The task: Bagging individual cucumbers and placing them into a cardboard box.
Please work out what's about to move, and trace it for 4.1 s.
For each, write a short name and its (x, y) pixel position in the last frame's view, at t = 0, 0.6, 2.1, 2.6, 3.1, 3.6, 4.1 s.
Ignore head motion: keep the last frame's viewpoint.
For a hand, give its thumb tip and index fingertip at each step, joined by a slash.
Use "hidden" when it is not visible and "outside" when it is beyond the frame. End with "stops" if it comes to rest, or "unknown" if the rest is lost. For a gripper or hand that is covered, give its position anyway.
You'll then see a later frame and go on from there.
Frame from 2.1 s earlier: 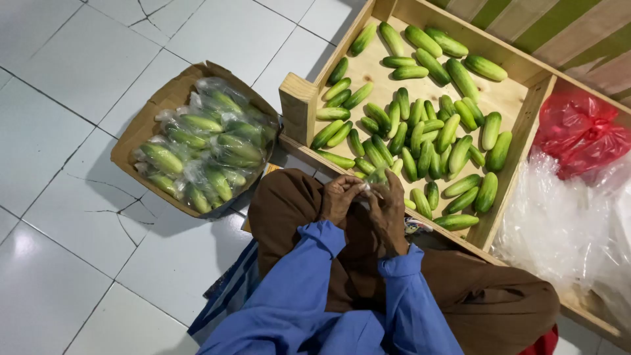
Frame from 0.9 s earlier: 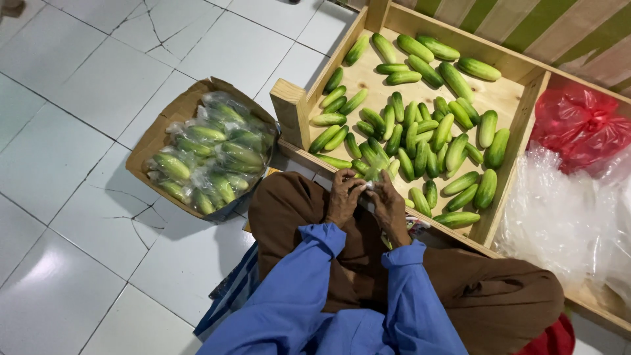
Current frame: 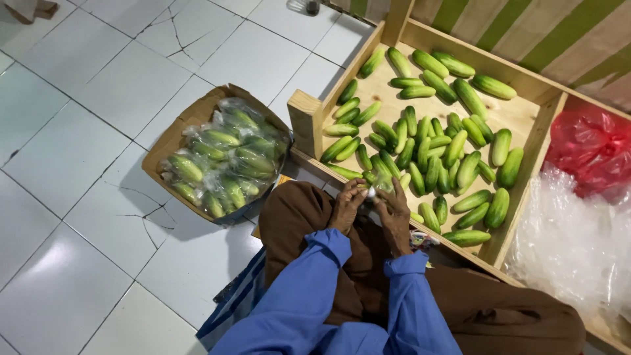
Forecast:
cucumber in a knotted clear bag: (380, 183) (373, 182) (171, 164) (170, 171) (170, 172) (169, 175) (186, 193)
left hand: (368, 190)/(371, 194) (371, 194)/(361, 177) (181, 157)/(180, 160) (161, 136)/(173, 138) (159, 134)/(166, 142) (177, 147)/(183, 149) (186, 154)/(183, 149)
right hand: (373, 201)/(376, 190) (372, 195)/(374, 190) (229, 190)/(227, 157) (217, 187)/(226, 162) (214, 184)/(224, 169) (212, 184)/(225, 171) (214, 183)/(231, 166)

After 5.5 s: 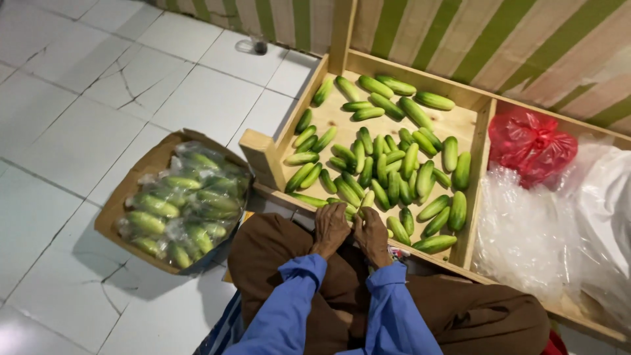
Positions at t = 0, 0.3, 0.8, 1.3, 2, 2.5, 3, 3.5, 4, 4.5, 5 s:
pale green cucumber: (425, 178) (425, 178) (425, 178) (425, 178) (406, 200) (403, 228) (348, 214) (338, 222) (364, 259) (376, 262) (382, 257)
white patterned cloth: (396, 255) (396, 255) (396, 255) (396, 255) (396, 255) (396, 255) (386, 266) (385, 265) (388, 259) (426, 252) (395, 275)
left hand: (342, 211)/(347, 205) (352, 209)/(348, 202) (357, 200)/(354, 194) (366, 201)/(363, 197) (363, 202)/(361, 197) (391, 231)/(408, 211) (348, 226)/(352, 217) (336, 218)/(338, 212) (376, 249)/(377, 237) (377, 250)/(384, 242) (377, 241)/(386, 245)
right hand: (356, 215)/(360, 208) (357, 214)/(366, 201) (380, 207)/(394, 191) (404, 186)/(426, 176) (424, 209)/(416, 202) (405, 232)/(409, 219) (370, 270)/(389, 261) (376, 267)/(382, 266) (375, 256)/(395, 227) (394, 247)/(402, 225) (385, 260)/(402, 237)

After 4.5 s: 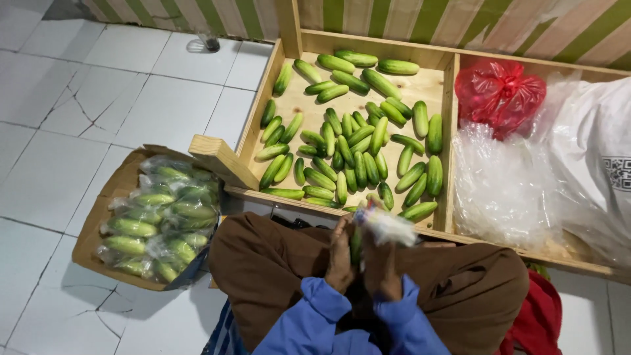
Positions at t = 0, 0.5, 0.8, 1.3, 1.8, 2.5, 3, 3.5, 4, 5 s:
pale green cucumber: (356, 242) (358, 236) (363, 236) (347, 221) (335, 220) (384, 203) (445, 178) (438, 147) (370, 155) (381, 194)
white patterned cloth: (385, 226) (355, 254) (376, 229) (359, 260) (354, 235) (365, 250) stops
small clear plastic bag: hidden hidden hidden hidden hidden hidden (462, 171) (450, 143) (399, 157) (354, 160)
left hand: (354, 230)/(359, 221) (348, 221)/(359, 224) (350, 220)/(364, 214) (337, 210)/(350, 219) (323, 206)/(342, 213) (382, 189)/(386, 195) (453, 162)/(455, 171) (443, 134)/(448, 138) (366, 144)/(372, 142) (347, 176)/(354, 157)
right hand: (364, 224)/(371, 201) (359, 239)/(372, 213) (389, 213)/(379, 195) (359, 245)/(364, 260) (369, 261)/(367, 237) (455, 187)/(462, 177) (467, 184)/(469, 178) (472, 181)/(468, 177) (455, 182)/(455, 174) (382, 192)/(372, 184)

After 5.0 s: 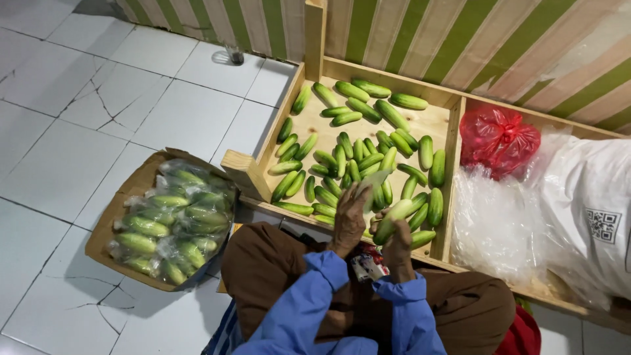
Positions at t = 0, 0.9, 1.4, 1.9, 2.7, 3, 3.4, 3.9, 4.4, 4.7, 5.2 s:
pale green cucumber: (391, 221) (398, 233) (379, 232) (371, 233) (372, 244) (367, 241) (361, 238) (361, 237) (357, 219) stops
small clear plastic bag: (371, 187) (357, 211) (340, 210) (335, 208) (341, 210) (357, 210) (356, 213) (350, 218) (357, 227) (362, 230) (361, 237)
left hand: (363, 201)/(372, 185) (357, 228)/(354, 218) (361, 235)/(353, 229) (345, 227)/(344, 226) (356, 243)/(364, 241) (358, 241)/(358, 241) (352, 244)/(356, 242) (351, 239)/(355, 234) (361, 243)/(356, 228) (354, 250)/(349, 234) (355, 260)/(357, 258)
right hand: (393, 219)/(384, 211) (375, 237)/(387, 235) (356, 238)/(367, 232) (349, 237)/(359, 236) (370, 258)/(375, 237) (360, 247)/(375, 248) (364, 249)/(368, 249) (372, 246)/(374, 247) (382, 242)/(383, 245) (385, 251)/(386, 251) (382, 264)/(380, 261)

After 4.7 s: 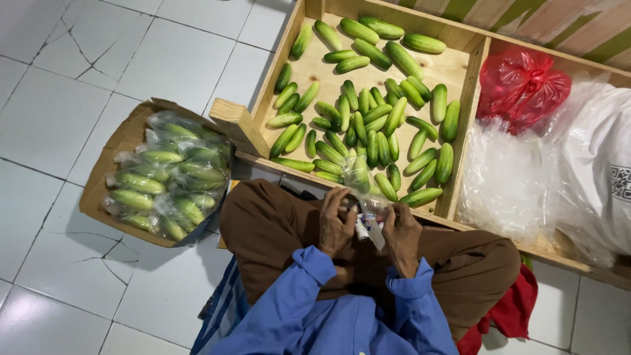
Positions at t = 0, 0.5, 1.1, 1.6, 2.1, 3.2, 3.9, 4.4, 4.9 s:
pale green cucumber: (361, 176) (361, 176) (361, 175) (364, 184) (389, 188) (393, 187) (388, 188) (384, 194) (386, 204)
small clear plastic bag: (365, 187) (363, 194) (363, 195) (366, 198) (385, 186) (392, 186) (388, 186) (388, 193) (389, 202)
left hand: (356, 207)/(351, 191) (356, 216)/(358, 215) (355, 221)/(349, 214) (351, 208)/(355, 199) (370, 178)/(369, 180) (385, 178)/(383, 183) (389, 178)/(382, 178) (399, 185)/(391, 183) (392, 199)/(393, 191)
right hand: (389, 209)/(390, 209) (385, 221)/(383, 219) (380, 220)/(381, 218) (390, 213)/(388, 205) (401, 187)/(403, 180) (410, 183)/(414, 178) (398, 184)/(404, 179) (397, 197)/(414, 167) (404, 195)/(410, 192)

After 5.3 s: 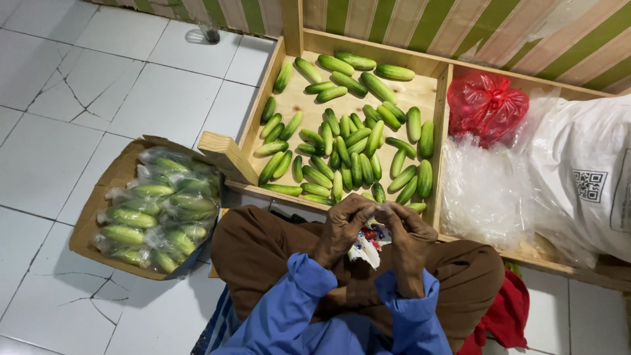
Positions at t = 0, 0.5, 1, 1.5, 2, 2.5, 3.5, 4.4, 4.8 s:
pale green cucumber: (371, 218) (366, 218) (354, 234) (350, 234) (352, 233) (356, 223) (347, 203) stops
small clear plastic bag: (374, 215) (371, 215) (359, 232) (356, 229) (355, 228) (360, 219) (349, 207) stops
left hand: (374, 207)/(378, 208) (373, 210)/(370, 200) (377, 222)/(375, 215) (373, 220)/(373, 220) (364, 212)/(366, 213) (370, 210)/(375, 208) (361, 216)/(361, 211) (346, 198)/(352, 192) (348, 198)/(349, 194)
right hand: (378, 207)/(383, 203) (379, 214)/(382, 208) (373, 231)/(374, 218) (374, 225)/(376, 211) (391, 214)/(389, 204) (376, 210)/(378, 204) (359, 229)/(361, 225) (354, 197)/(352, 195) (349, 198)/(350, 193)

